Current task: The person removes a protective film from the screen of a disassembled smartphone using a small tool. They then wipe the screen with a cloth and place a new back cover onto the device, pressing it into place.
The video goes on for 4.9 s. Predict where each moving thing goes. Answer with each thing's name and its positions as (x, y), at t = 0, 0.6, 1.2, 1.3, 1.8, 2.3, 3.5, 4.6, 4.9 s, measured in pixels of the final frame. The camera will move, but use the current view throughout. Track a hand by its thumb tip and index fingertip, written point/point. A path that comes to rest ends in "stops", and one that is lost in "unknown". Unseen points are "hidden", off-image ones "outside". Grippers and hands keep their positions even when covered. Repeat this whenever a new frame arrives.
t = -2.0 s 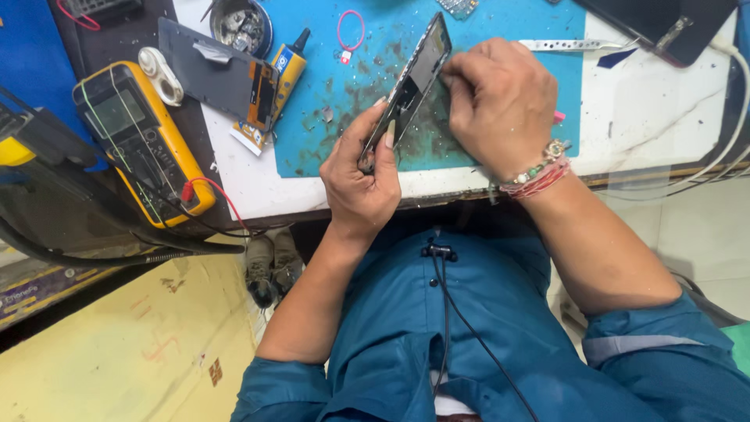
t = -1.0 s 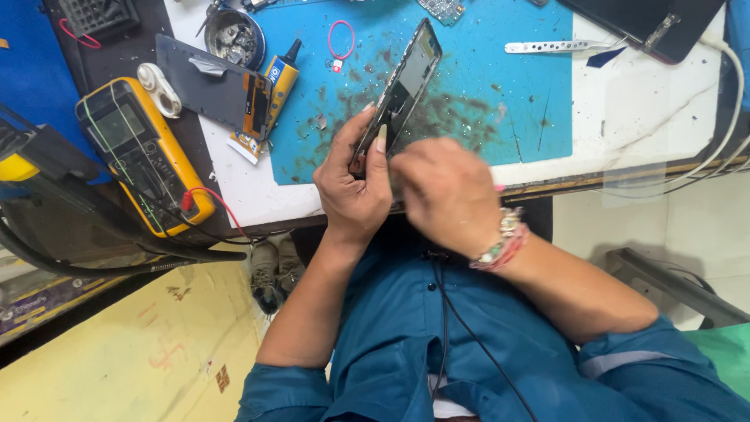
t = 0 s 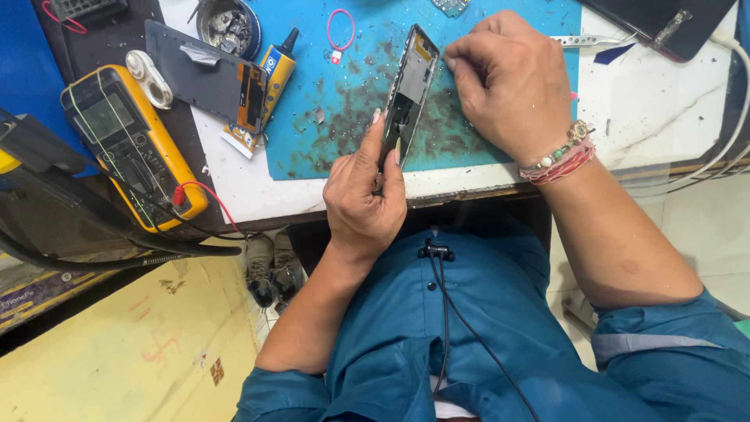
disassembled smartphone frame: (407, 100) (408, 98) (407, 97) (407, 96) (404, 103) (402, 103) (396, 98) (400, 101) (393, 105)
pink-handled scraping tool: (573, 96) (574, 91) (569, 98) (569, 94) (559, 110) (550, 129) (564, 90) (561, 114) (472, 153)
left hand: (394, 154)/(378, 112) (395, 152)/(381, 111) (396, 153)/(383, 113) (395, 152)/(384, 111) (394, 153)/(380, 113) (393, 153)/(377, 113) (384, 147)/(363, 104) (387, 149)/(367, 108) (377, 151)/(353, 109)
right hand: (461, 60)/(457, 61) (458, 63)/(453, 62) (458, 60)/(453, 59) (454, 66)/(449, 65) (444, 87)/(439, 81) (435, 100)/(432, 96) (460, 54)/(454, 51) (440, 98)/(439, 94) (430, 152)/(436, 121)

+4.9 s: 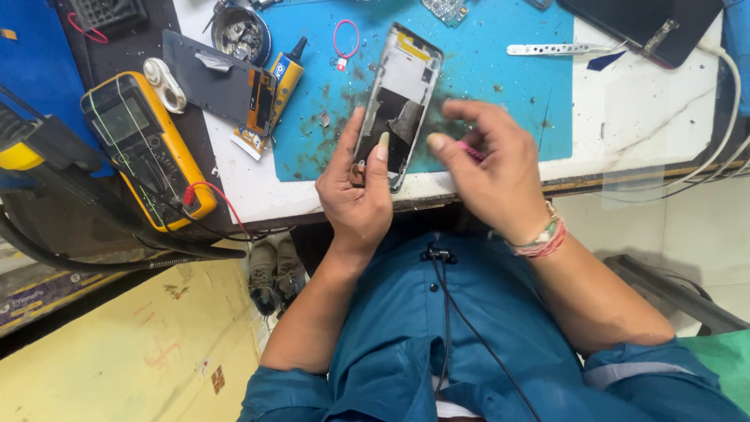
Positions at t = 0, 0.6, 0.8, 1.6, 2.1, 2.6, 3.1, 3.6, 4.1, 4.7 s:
disassembled smartphone frame: (398, 105) (451, 132) (438, 130) (451, 113) (454, 112) (454, 111) (449, 115) (448, 123) stops
pink-handled scraping tool: (473, 152) hidden hidden (494, 155) (492, 157) (489, 161) (509, 128) (513, 128) (502, 125) (506, 123)
left hand: (382, 150)/(360, 110) (418, 185)/(352, 128) (411, 181)/(350, 118) (412, 177)/(377, 134) (412, 179)/(377, 133) (409, 177)/(377, 131) (417, 183)/(377, 134) (415, 176)/(376, 127) stops
right hand: (433, 151)/(439, 122) (461, 113)/(447, 99) (442, 87)/(417, 41) (388, 124)/(387, 118) (386, 133)/(383, 123) (385, 127)/(382, 119) (413, 155)/(398, 152) (407, 129)/(398, 119) (390, 114)/(389, 108) (403, 151)/(394, 146)

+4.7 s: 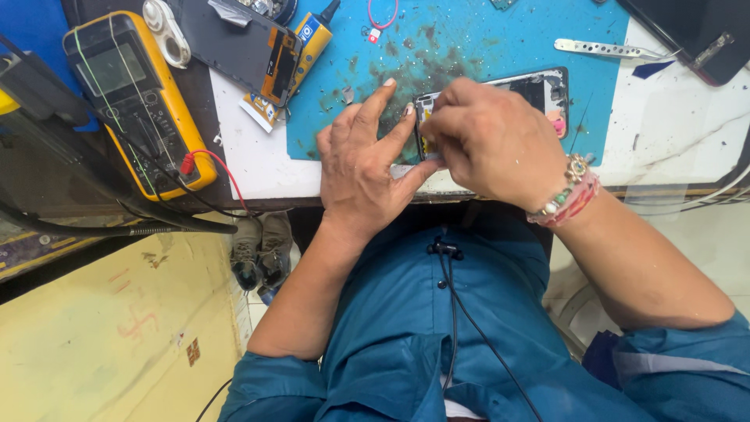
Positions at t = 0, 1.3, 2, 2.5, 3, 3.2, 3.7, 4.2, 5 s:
pink-handled scraping tool: (558, 124) (554, 104) (540, 91) (548, 118) (582, 77) (659, 101) (618, 103) (582, 105) (591, 94)
left hand: (438, 169)/(411, 113) (445, 173)/(411, 113) (444, 173)/(413, 115) (439, 172)/(412, 114) (441, 171)/(411, 113) (443, 170)/(412, 114) (442, 132)/(442, 98) (486, 210)/(440, 90) (482, 202)/(444, 93)
right hand: (438, 142)/(430, 136) (442, 113)/(427, 101) (455, 158)/(439, 153) (447, 128)/(429, 108) (486, 128)/(466, 116) (535, 91)/(537, 90) (526, 133)/(527, 126) (480, 48)/(478, 45) (475, 54)/(473, 53)

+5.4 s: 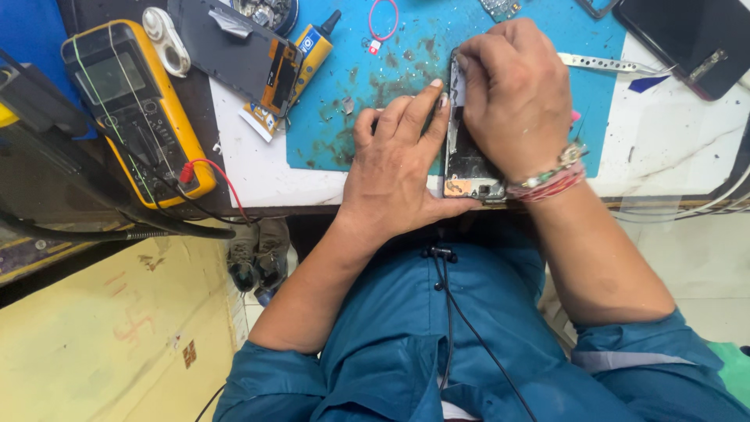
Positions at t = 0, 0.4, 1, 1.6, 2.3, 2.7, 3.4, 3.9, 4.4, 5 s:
pink-handled scraping tool: (574, 117) (591, 97) (590, 126) (584, 164) (575, 194) (570, 195) (585, 144) (596, 107) (599, 90) (603, 156)
left hand: (476, 210)/(442, 105) (476, 210)/(442, 106) (470, 212)/(442, 108) (474, 209)/(441, 104) (466, 209)/(453, 102) (459, 204)/(456, 110) (477, 213)/(446, 106) stops
right hand: (471, 59)/(469, 59) (473, 70)/(470, 71) (470, 120)/(464, 115) (466, 168)/(455, 162) (461, 187)/(453, 178) (462, 197)/(449, 189) (496, 100)/(499, 103) (502, 66)/(491, 62) (493, 65)/(482, 72) (497, 182)/(479, 172)

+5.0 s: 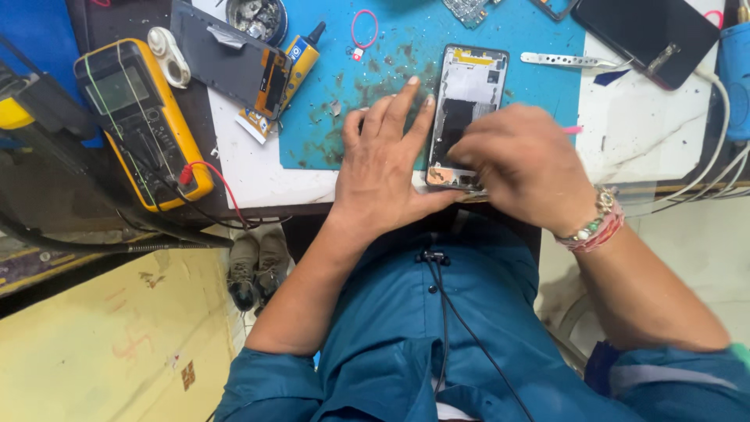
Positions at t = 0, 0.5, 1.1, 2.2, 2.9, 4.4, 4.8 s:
disassembled smartphone frame: (466, 116) (471, 113) (488, 111) (481, 115) stops
pink-handled scraping tool: (570, 130) (533, 123) (486, 173) (535, 125) hidden (525, 141) (519, 151)
left hand: (462, 199)/(427, 98) (466, 184)/(411, 97) (461, 182)/(455, 164) (433, 164)/(404, 103) (435, 164)/(402, 103) (429, 166)/(405, 102) (426, 165)/(406, 102)
right hand: (477, 164)/(459, 155) (520, 131)/(525, 113) (479, 174)/(486, 156) (437, 166)/(423, 142) (421, 99)/(423, 94) (425, 102)/(428, 97) (422, 104)/(426, 104)

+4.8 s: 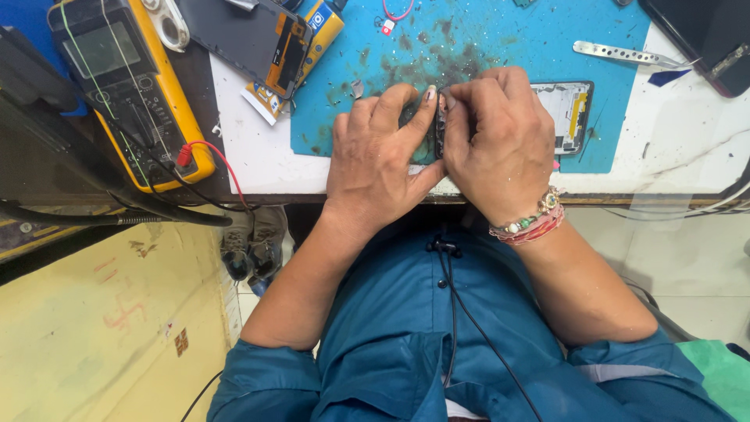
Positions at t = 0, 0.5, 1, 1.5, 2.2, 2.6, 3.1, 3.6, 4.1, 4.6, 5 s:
pink-handled scraping tool: (555, 165) (570, 150) (551, 166) (551, 166) (567, 144) (571, 142) (575, 141) (575, 154) (573, 160) (575, 158) (573, 164)
right hand: (452, 100)/(457, 100) (451, 108)/(453, 101) (452, 99)/(460, 97) (450, 100)/(459, 98) (447, 107)/(452, 104) (450, 107)/(458, 105) (452, 138)/(454, 134) (455, 149)/(454, 139) (450, 146)/(455, 138) (456, 148)/(454, 140) (450, 147)/(452, 138)

